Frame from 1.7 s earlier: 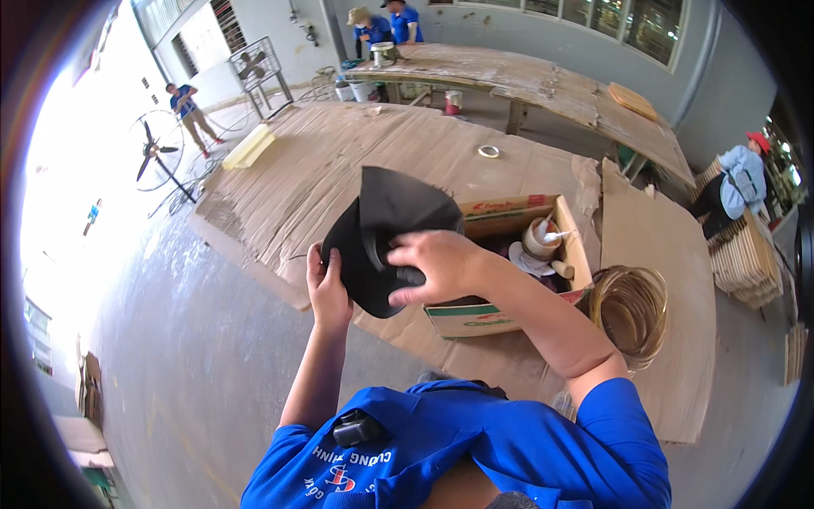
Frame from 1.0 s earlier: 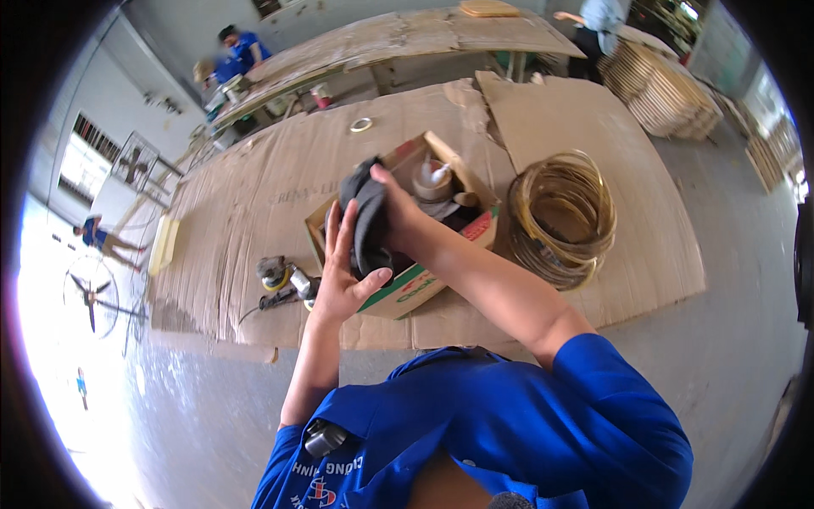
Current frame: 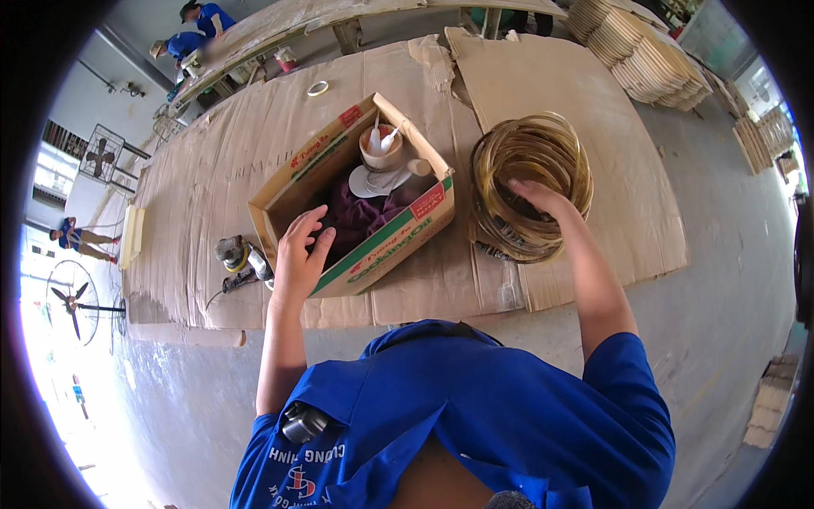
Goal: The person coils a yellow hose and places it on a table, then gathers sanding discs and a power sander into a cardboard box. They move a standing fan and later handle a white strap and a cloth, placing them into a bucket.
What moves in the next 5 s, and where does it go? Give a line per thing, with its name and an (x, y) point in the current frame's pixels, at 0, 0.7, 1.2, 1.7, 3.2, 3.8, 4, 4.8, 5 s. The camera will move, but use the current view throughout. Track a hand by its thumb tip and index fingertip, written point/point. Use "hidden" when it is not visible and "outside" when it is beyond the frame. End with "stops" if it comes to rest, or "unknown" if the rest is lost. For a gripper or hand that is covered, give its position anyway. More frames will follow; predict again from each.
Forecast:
air sander with yellow pad: (262, 267) (270, 271) (268, 280) (294, 212) (353, 228) stops
air sander with yellow pad: (233, 253) (233, 253) (233, 253) (233, 253) (234, 249) (226, 234) (233, 202) (342, 161) (334, 185)
left hand: (332, 232)/(325, 211) (271, 284)/(258, 281) (257, 279)/(241, 273) (273, 224)/(261, 178) (235, 244)/(226, 224) (217, 233)/(209, 221) (215, 202)/(216, 181) (341, 176)/(321, 145) (339, 175)/(321, 151)
right hand: (508, 193)/(519, 187) (512, 208)/(513, 221) (506, 222)/(505, 236) (500, 224)/(502, 234) (446, 160)/(445, 128) (397, 163)/(394, 148) (399, 162)/(402, 158) (380, 158)/(384, 162) (369, 158)/(373, 159)

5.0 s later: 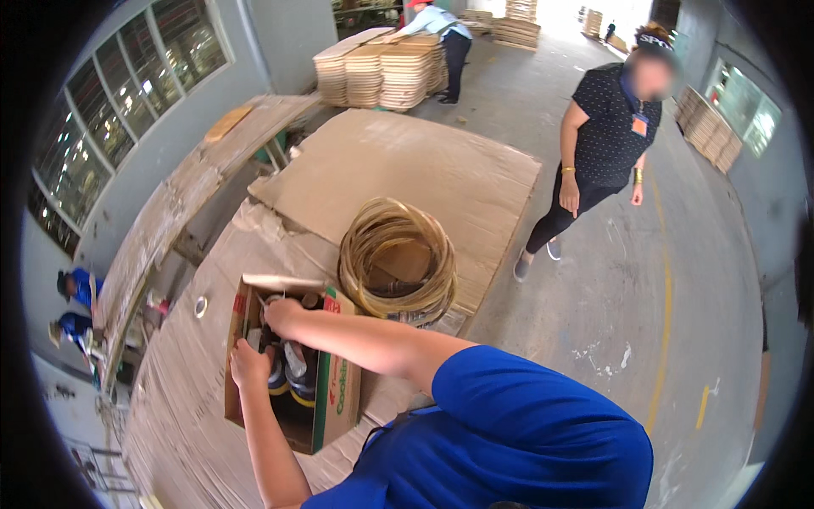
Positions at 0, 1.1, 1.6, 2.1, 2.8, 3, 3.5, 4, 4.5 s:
air sander with yellow pad: (271, 363) (289, 363) (275, 376) stops
small black tool with wire: (263, 494) (263, 494) (263, 494) (281, 485) (264, 419) (301, 421) stops
coiled yellow hose: (397, 261) (397, 261) (397, 261) (397, 261) (401, 259) (403, 259) (402, 252) (407, 250) (432, 232)
left hand: (267, 352)/(242, 345) (270, 355)/(259, 350) (240, 466)/(225, 458) (288, 489)/(278, 484) (274, 413)/(259, 391) (302, 423)/(296, 399) (296, 431)/(264, 427) (304, 430)/(269, 432) (393, 357)/(354, 343)
right hand: (276, 324)/(279, 323) (288, 307)/(287, 307) (291, 305)/(294, 301) (294, 308)/(288, 298) (405, 300)/(400, 266) (400, 305)/(397, 278) (371, 274)/(382, 292) (383, 274)/(387, 294) (430, 213)/(406, 231)

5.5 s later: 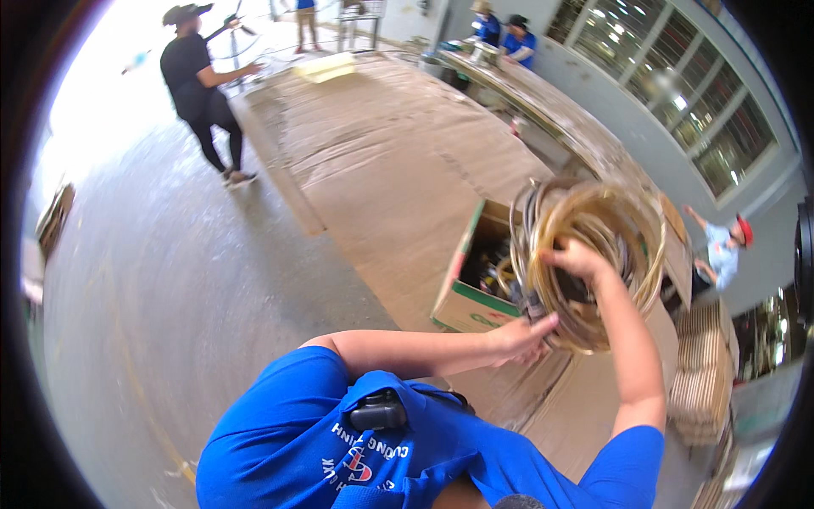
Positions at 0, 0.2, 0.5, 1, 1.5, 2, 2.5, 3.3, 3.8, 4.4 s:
left hand: (554, 324)/(553, 330) (452, 335)/(460, 337) (267, 269)/(284, 271) (43, 213)/(47, 184) (149, 200)/(152, 196) (177, 263)/(175, 267) (171, 189)/(170, 191) (153, 177)/(151, 183) (165, 114)/(168, 118) (181, 84)/(180, 85)
right hand: (541, 252)/(541, 236) (542, 258)/(547, 246) (532, 243)/(545, 204) (301, 284)/(312, 273) (199, 131)/(191, 133) unknown

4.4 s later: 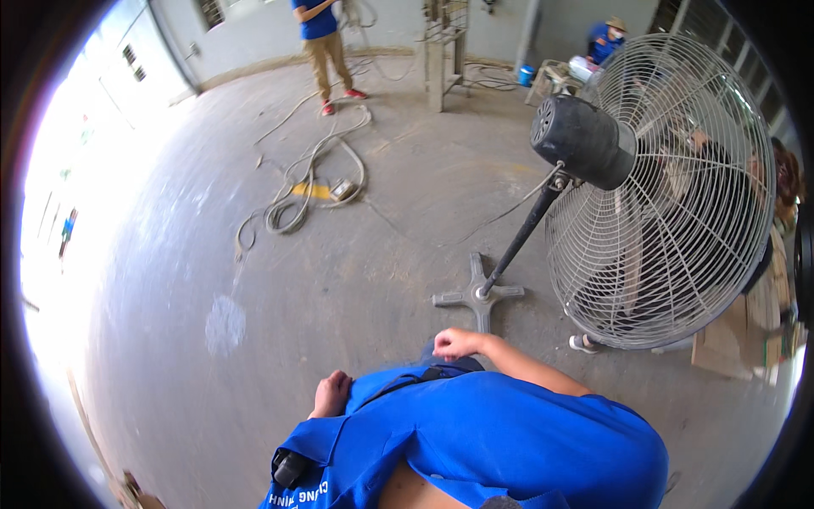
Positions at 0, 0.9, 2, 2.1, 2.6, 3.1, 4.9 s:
black fan power cord: (502, 214) (453, 251) (468, 252) (508, 277) (487, 199) (444, 269) (677, 359)
left hand: (347, 378)/(344, 380) (385, 240)/(390, 238) (423, 127)/(432, 132) (461, 123)/(471, 132) (536, 95)/(529, 94) (471, 235)/(475, 235) (494, 174)/(538, 173)
right hand: (436, 349)/(438, 349) (508, 229)/(494, 217) (388, 243)/(384, 250) (398, 257)/(393, 263) (424, 280)/(420, 279) (420, 324)/(419, 321) unknown

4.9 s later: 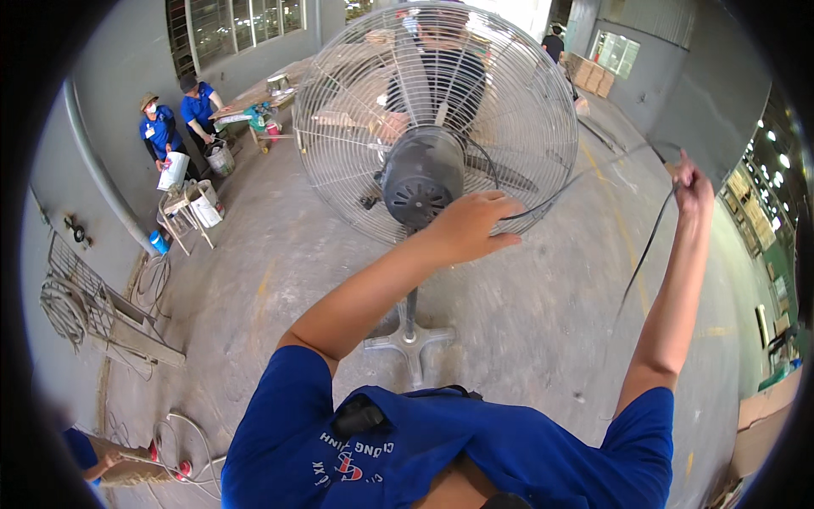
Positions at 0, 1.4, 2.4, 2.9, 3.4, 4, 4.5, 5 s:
black fan power cord: (610, 163) (472, 150) (592, 251) (573, 264) (600, 174) (402, 177) (386, 254) (508, 233)
left hand: (515, 247)/(516, 212) (418, 214)/(396, 177) (385, 89)/(388, 86) (389, 224)/(387, 208) (369, 174)/(369, 170) (373, 176)/(398, 171) (398, 265)/(404, 270) (477, 223)/(488, 226)
right hand: (685, 163)/(677, 153) (536, 173)/(516, 176) (640, 322)/(631, 314) (622, 289)/(617, 288) (650, 208)/(647, 191) (345, 105)/(336, 94) (379, 301)/(382, 301) (559, 227)/(554, 224)

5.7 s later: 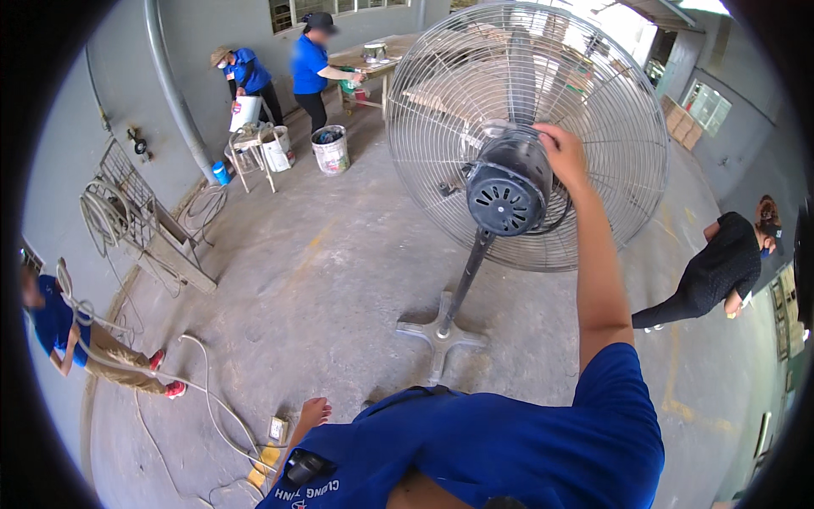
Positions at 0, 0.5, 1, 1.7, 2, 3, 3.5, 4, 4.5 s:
black fan power cord: (553, 172) (571, 186) (521, 148) (512, 138) (502, 137) (478, 157) (540, 172) (540, 172) hidden
left hand: (325, 397)/(328, 400) (445, 216)/(452, 196) (491, 146)/(486, 143) (500, 132)/(497, 129) (491, 127)/(490, 131) (468, 170)/(466, 151) (302, 314)/(301, 310) (289, 264)/(291, 263) (267, 259)/(264, 264)
right hand: (539, 136)/(534, 129) (575, 140)/(571, 132) (521, 164)/(540, 146) (513, 148)/(511, 136) (516, 136)/(515, 129) (533, 159)/(525, 137) (423, 151)/(427, 120) (314, 189)/(313, 182) (351, 145)/(352, 145)

